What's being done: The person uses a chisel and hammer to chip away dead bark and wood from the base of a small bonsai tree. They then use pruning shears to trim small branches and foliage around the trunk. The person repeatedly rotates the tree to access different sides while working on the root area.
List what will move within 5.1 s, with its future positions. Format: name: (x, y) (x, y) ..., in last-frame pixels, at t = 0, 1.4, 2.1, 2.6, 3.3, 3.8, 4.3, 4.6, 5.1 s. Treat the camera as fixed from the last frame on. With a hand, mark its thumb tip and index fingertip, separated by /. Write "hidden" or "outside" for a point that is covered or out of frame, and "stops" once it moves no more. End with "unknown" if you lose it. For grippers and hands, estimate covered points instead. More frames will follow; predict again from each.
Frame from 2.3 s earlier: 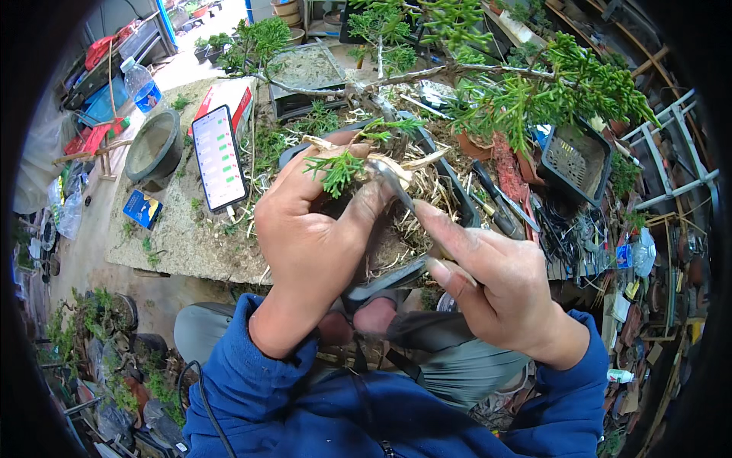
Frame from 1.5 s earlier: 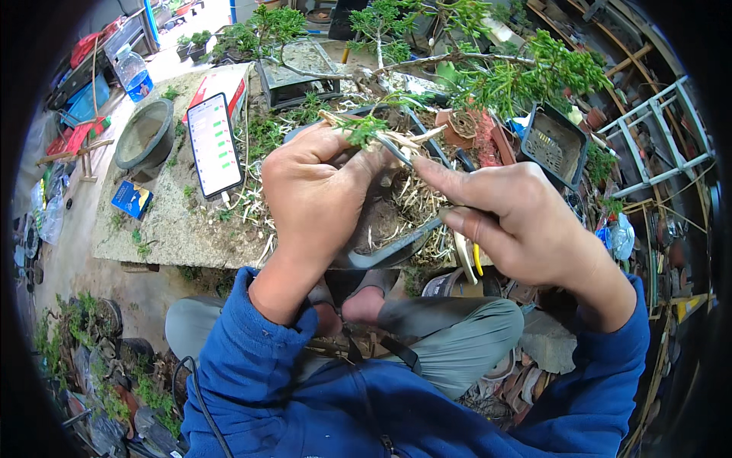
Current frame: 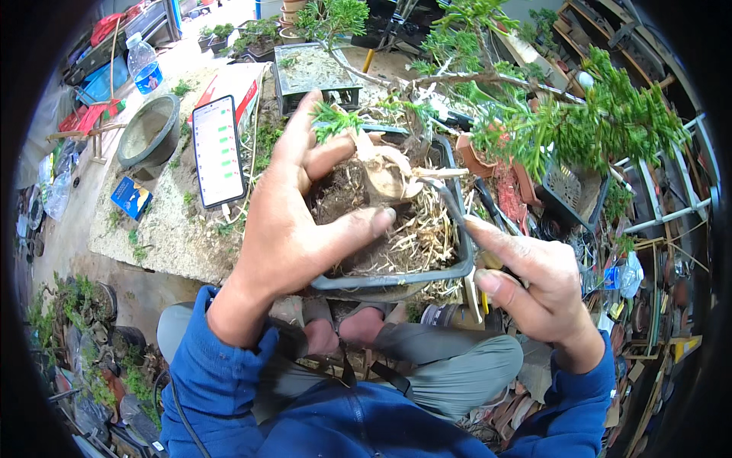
juniper bonsai in a dark square pot: (387, 189) (386, 181) (384, 181) (386, 176) (386, 171) (376, 170) (379, 173) (381, 172) (386, 178)
hooked carving tool with black handle: (460, 222) (427, 197) (439, 209) (438, 201) (439, 201) (417, 194) (419, 197) (425, 198) (448, 209)
round turntable: hidden hidden (373, 289) (363, 285) (357, 279) (364, 286) (370, 293) (370, 293) (386, 293)
left hand: (390, 207)/(319, 99) (392, 210)/(380, 159) (397, 195)/(369, 151) (403, 192)/(382, 150) (392, 189)/(382, 135) (391, 185)/(380, 158) (399, 179)/(386, 167) (387, 179)/(385, 160) (401, 181)/(374, 156)
right hand: (480, 275)/(462, 217) (458, 250)/(429, 199) (469, 257)/(442, 206) (463, 249)/(439, 194) (468, 255)/(448, 200) (460, 250)/(430, 195) (470, 254)/(429, 199) (485, 254)/(439, 201) (480, 256)/(449, 202)

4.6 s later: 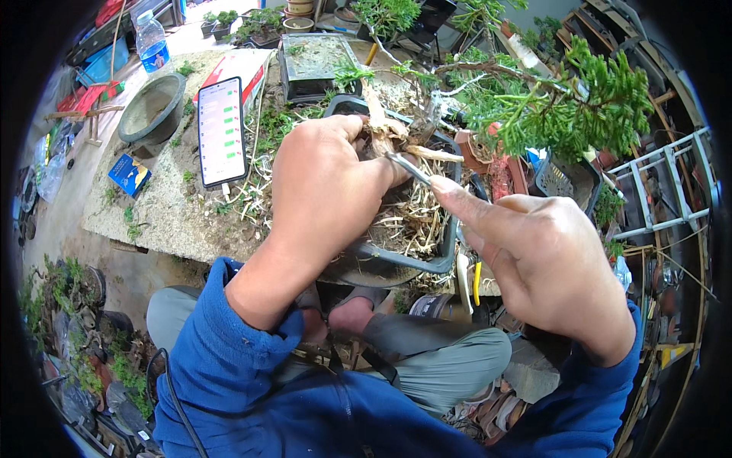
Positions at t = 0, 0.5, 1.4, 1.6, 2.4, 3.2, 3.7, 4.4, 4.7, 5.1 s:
hooked carving tool with black handle: (428, 183) (449, 195) (435, 182) (436, 184) (451, 178) (418, 171) (424, 175) (474, 211) (428, 181) (421, 167)
round turntable: (372, 273) (386, 273) (382, 270) (382, 270) (363, 258) (362, 258) (362, 258) (357, 259) (404, 259) (406, 260)
left hand: (390, 165)/(389, 147) (404, 167)/(379, 142) (399, 165)/(389, 152) (383, 165)/(378, 141) (417, 173)/(386, 141) (405, 163)/(391, 140) (408, 164)/(386, 141) (408, 180)/(381, 135) (409, 169)/(386, 134) (407, 151)/(392, 133)
right hand: (483, 239)/(441, 186) (477, 243)/(451, 187) (499, 232)/(450, 181) (500, 237)/(456, 184) (481, 228)/(457, 175) (473, 223)/(436, 175) (506, 236)/(450, 189) (515, 262)/(483, 205) (463, 242)/(442, 185) (450, 220)/(430, 164)

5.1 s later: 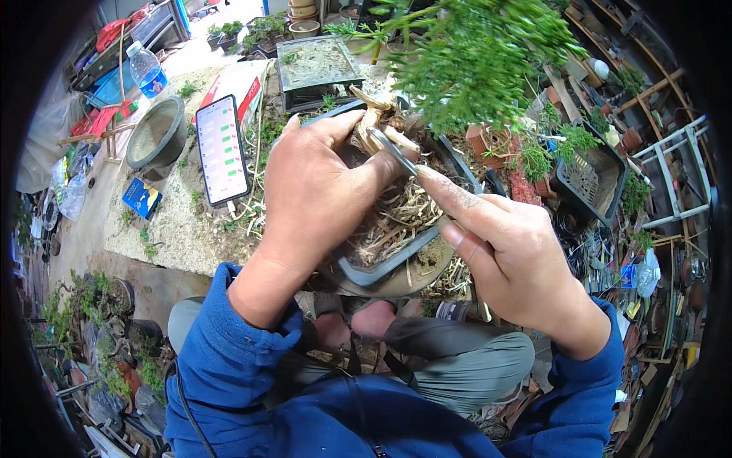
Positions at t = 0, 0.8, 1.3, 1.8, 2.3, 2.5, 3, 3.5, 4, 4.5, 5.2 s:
hooked carving tool with black handle: (415, 173) (431, 180) (428, 182) (421, 181) (420, 185) (415, 187) (419, 184) (418, 182) (416, 183) (429, 185) (479, 214)
left hand: (401, 156)/(386, 137) (385, 150)/(378, 130) (407, 160)/(381, 137) (404, 149)/(391, 136) (393, 155)/(385, 159) (393, 152)/(384, 159) (397, 150)/(381, 159) (390, 151)/(379, 155) (397, 149)/(380, 156) (392, 155)/(381, 149) (425, 178)/(384, 150)
right hand: (453, 229)/(425, 170) (496, 250)/(453, 181) (469, 241)/(444, 186) (456, 234)/(429, 173) (454, 243)/(428, 180) (456, 246)/(427, 185) (459, 245)/(430, 186) (454, 243)/(428, 180) (455, 243)/(425, 181) (501, 251)/(443, 179) (513, 276)/(489, 217)

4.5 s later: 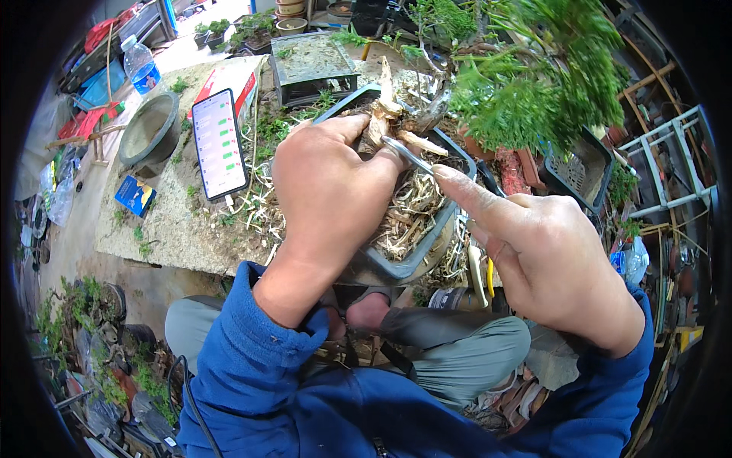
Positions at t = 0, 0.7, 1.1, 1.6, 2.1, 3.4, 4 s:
hooked carving tool with black handle: (432, 173) (478, 201) (432, 171) (430, 166) (468, 196) (441, 175) (455, 196)
round turntable: (417, 273) (415, 262) (410, 255) (410, 258) (412, 257) (412, 264) (396, 252)
left hand: (395, 145)/(383, 140) (425, 168)/(386, 141) (403, 164)/(373, 123) (391, 143)/(385, 134) (416, 163)/(377, 139) (395, 141)/(382, 132) (414, 163)/(394, 115)
right hand: (500, 234)/(445, 167) (512, 258)/(488, 203) (471, 227)/(448, 175) (489, 228)/(447, 168) (503, 247)/(478, 195) (494, 235)/(450, 171) (475, 243)/(462, 193)

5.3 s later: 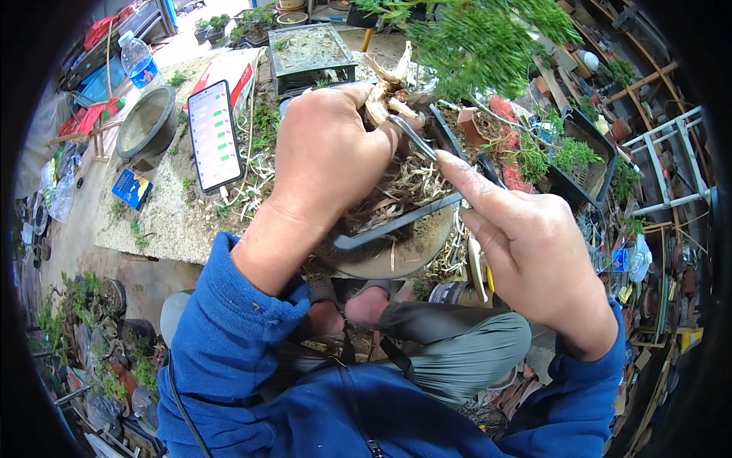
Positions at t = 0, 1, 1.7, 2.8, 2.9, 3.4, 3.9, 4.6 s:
hooked carving tool with black handle: (436, 159) (425, 147) (472, 204) (447, 191) (452, 208) (426, 150) (448, 191) (430, 158)
left hand: (402, 120)/(391, 104) (393, 120)/(384, 87) (398, 157)/(385, 96) (409, 139)/(385, 113) (408, 151)/(389, 109) (421, 129)/(391, 109) (411, 139)/(392, 101) (418, 128)/(382, 109)
right hand: (480, 219)/(448, 164) (459, 204)/(438, 155) (484, 242)/(468, 189) (471, 244)/(455, 192) (469, 249)/(455, 201) (454, 204)/(438, 155) (471, 232)/(457, 188) (466, 215)/(443, 167)

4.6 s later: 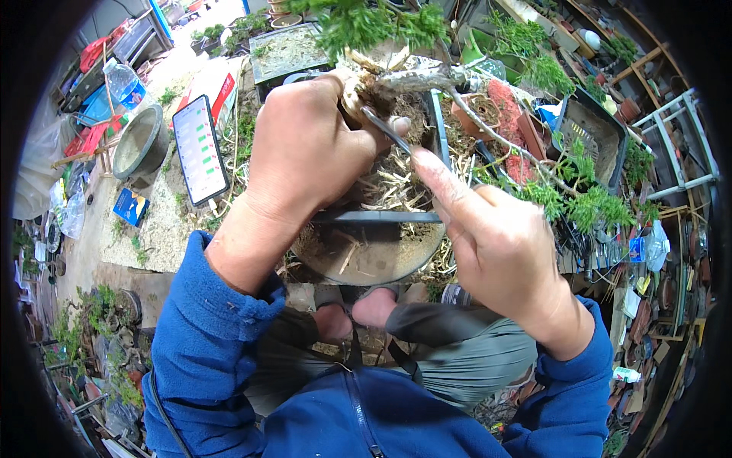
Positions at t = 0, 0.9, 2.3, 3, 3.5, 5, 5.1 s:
juniper bonsai in a dark square pot: (366, 124) (366, 124) (343, 156) (352, 169) (365, 175) (394, 176) (396, 175)
hooked carving tool with black handle: (409, 152) (414, 156) (449, 229) (461, 229) (452, 269) (517, 223) (513, 226)
round turntable: (366, 248) (363, 244) (378, 273) (327, 253) (295, 240) (283, 211) (285, 212)
left hand: (395, 121)/(356, 105) (369, 146)/(353, 100) (378, 294)/(371, 243) (433, 298)/(426, 254) (456, 295)/(455, 238) (422, 287)/(387, 202) (432, 302)/(403, 211)
right hand: (456, 213)/(424, 162) (449, 215)/(432, 170) (454, 261)/(436, 206) (475, 256)/(428, 220) (466, 296)/(417, 256) (556, 269)/(528, 243) (548, 275)/(518, 248)

